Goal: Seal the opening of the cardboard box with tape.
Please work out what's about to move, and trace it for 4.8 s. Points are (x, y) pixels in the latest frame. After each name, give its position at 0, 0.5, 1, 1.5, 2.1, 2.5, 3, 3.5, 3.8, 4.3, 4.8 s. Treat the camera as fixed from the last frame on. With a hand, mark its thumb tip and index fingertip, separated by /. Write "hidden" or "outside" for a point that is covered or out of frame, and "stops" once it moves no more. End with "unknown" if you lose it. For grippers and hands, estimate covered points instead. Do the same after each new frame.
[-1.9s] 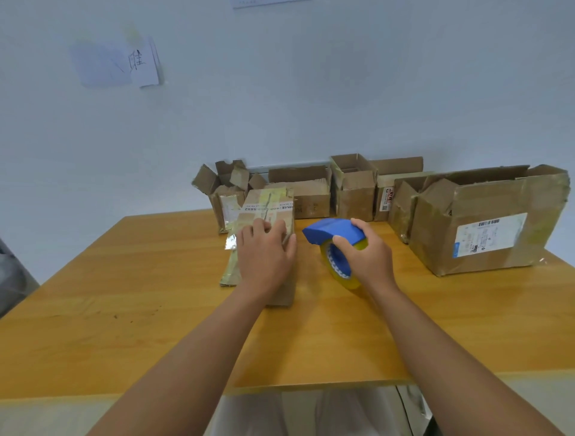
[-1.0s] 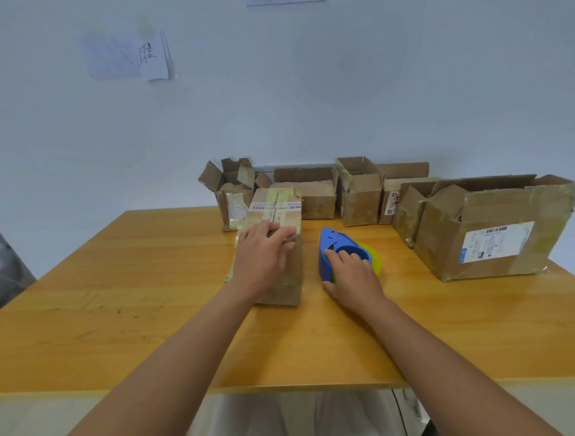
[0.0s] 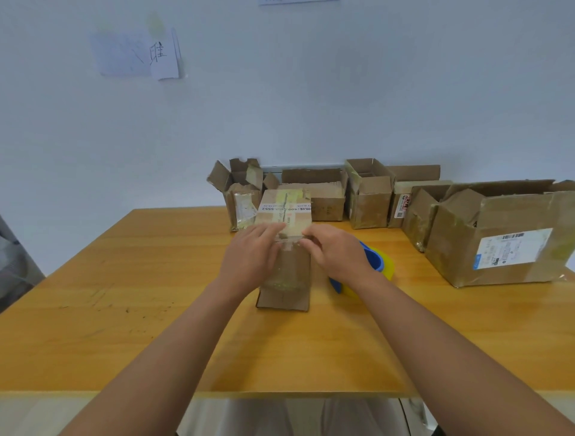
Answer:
left hand: (280, 243)/(282, 227) (281, 226)/(283, 234) (282, 237)/(278, 226) (281, 245)/(275, 229) (273, 245)/(271, 231) (272, 240)/(268, 228) (255, 242)/(263, 230) (259, 255)/(255, 238) (267, 260)/(253, 236) (259, 258)/(250, 229) (265, 246)/(257, 219)
right hand: (301, 238)/(304, 237) (301, 232)/(296, 228) (299, 234)/(295, 230) (291, 240)/(296, 231) (288, 244)/(299, 235) (281, 239)/(291, 230) (272, 244)/(269, 228) (272, 241)/(268, 228) (270, 240)/(267, 227) (269, 241)/(265, 227) (289, 236)/(286, 222)

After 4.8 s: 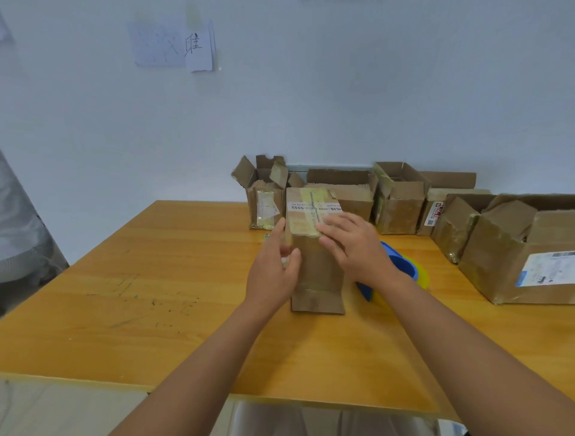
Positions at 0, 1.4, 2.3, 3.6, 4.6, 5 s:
narrow cardboard box with red sticker: (315, 246) (313, 248) (268, 246) (280, 263) (285, 256) (286, 257)
blue tape dispenser with yellowish tape roll: (400, 270) (400, 270) (400, 270) (400, 270) (367, 256) (370, 257)
left hand: (298, 248)/(291, 219) (313, 246)/(309, 227) (239, 249)/(249, 224) (271, 249)/(273, 238) (278, 247)/(278, 235) (286, 248)/(284, 239)
right hand: (323, 239)/(319, 224) (333, 232)/(329, 199) (298, 234)/(305, 214) (296, 249)/(297, 238) (375, 235)/(369, 225) (353, 246)/(371, 229)

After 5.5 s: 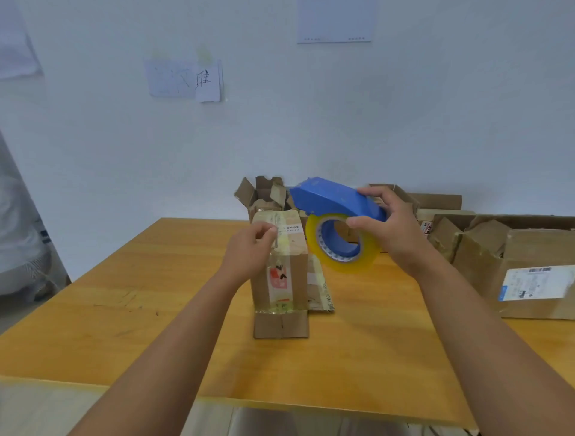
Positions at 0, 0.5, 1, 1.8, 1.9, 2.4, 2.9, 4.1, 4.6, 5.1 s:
blue tape dispenser with yellowish tape roll: (340, 223) (299, 218) (302, 219) (341, 234) (343, 237) (351, 250) (353, 257) (378, 267) (384, 275) (374, 269)
left hand: (274, 227)/(279, 234) (255, 205)/(262, 209) (259, 208)/(260, 214) (224, 237)/(228, 246) (226, 242)/(230, 252) (236, 256)/(238, 267) (247, 254)/(242, 239) (305, 281)/(289, 254) (304, 275)/(297, 253) (307, 261)/(296, 265)
right hand: (348, 219)/(357, 192) (314, 214)/(314, 184) (318, 206)/(315, 183) (345, 216)/(337, 195) (350, 219)/(340, 201) (360, 231)/(345, 213) (363, 237)/(347, 220) (384, 251)/(374, 231) (359, 253)/(353, 246) (367, 271)/(365, 243)

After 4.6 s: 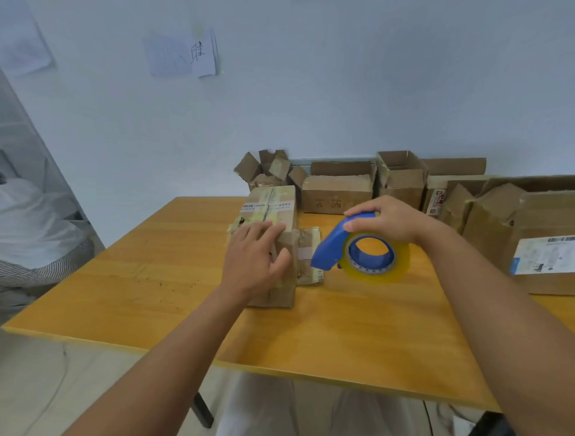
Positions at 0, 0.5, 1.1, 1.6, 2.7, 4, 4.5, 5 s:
narrow cardboard box with red sticker: (270, 243) (270, 242) (264, 242) (260, 242) stops
blue tape dispenser with yellowish tape roll: (364, 246) (363, 241) (381, 256) stops
left hand: (284, 247)/(282, 225) (293, 234)/(281, 237) (291, 243)/(283, 232) (256, 248)/(263, 228) (231, 226)/(238, 221) (264, 239)/(245, 229) (261, 239)/(246, 229) (243, 235)/(246, 229)
right hand: (343, 224)/(339, 217) (359, 243)/(358, 215) (336, 254)/(351, 219) (294, 240)/(284, 221) (293, 232)/(286, 221) (295, 241)/(281, 230) (287, 243)/(284, 233) (273, 234)/(285, 236)

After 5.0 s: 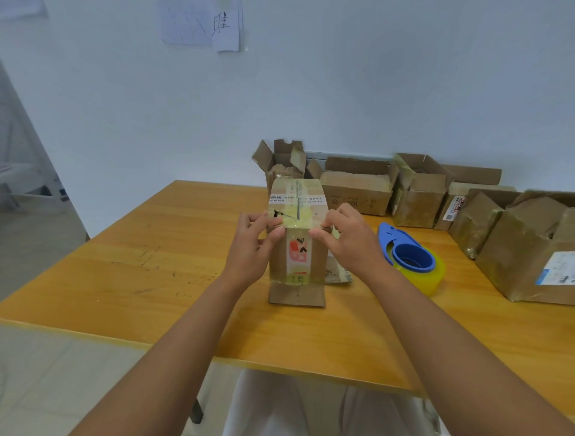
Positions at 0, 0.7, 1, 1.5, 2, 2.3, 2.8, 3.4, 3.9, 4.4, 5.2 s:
narrow cardboard box with red sticker: (297, 237) (294, 237) (293, 238) (293, 237) (294, 239) (298, 239) (298, 238) (299, 237) (300, 238) (299, 237) (281, 227)
left hand: (278, 228)/(281, 221) (277, 225)/(278, 219) (272, 230)/(275, 212) (263, 227)/(265, 225) (282, 225)/(270, 219) (284, 226)/(283, 214) (290, 232)/(294, 219) (297, 232)/(299, 222) (280, 231)/(281, 218) (296, 235)/(298, 214) (260, 244)/(245, 233)
right hand: (312, 230)/(326, 232) (286, 232)/(305, 224) (275, 226)/(299, 220) (277, 225)/(296, 222) (304, 227)/(301, 224) (316, 227)/(312, 212) (316, 228)/(315, 209) (325, 230)/(317, 209) (329, 231)/(322, 212) (324, 229)/(329, 204) (326, 203)/(305, 202)

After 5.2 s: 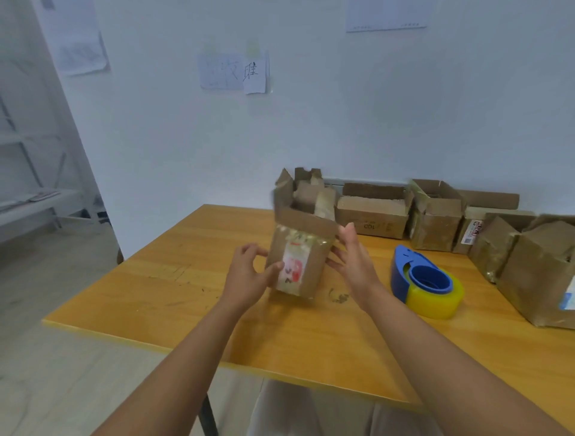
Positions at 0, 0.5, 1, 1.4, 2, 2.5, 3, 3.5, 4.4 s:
narrow cardboard box with red sticker: (302, 247) (300, 253) (276, 253) (280, 253) (282, 253) (232, 237) (240, 222) (234, 210) (242, 199)
left hand: (283, 262)/(269, 252) (298, 268)/(283, 245) (282, 265)/(245, 233) (279, 267)/(250, 238) (279, 266)/(257, 241) (231, 246)/(214, 231) (235, 231)/(209, 217) (254, 253)/(248, 229) (258, 211)/(233, 188)
right hand: (343, 225)/(324, 224) (308, 274)/(322, 242) (284, 268)/(294, 206) (287, 259)/(289, 216) (288, 281)/(313, 243) (250, 260)/(261, 226) (255, 252)/(262, 235) (256, 259)/(265, 232) (276, 230)/(277, 203)

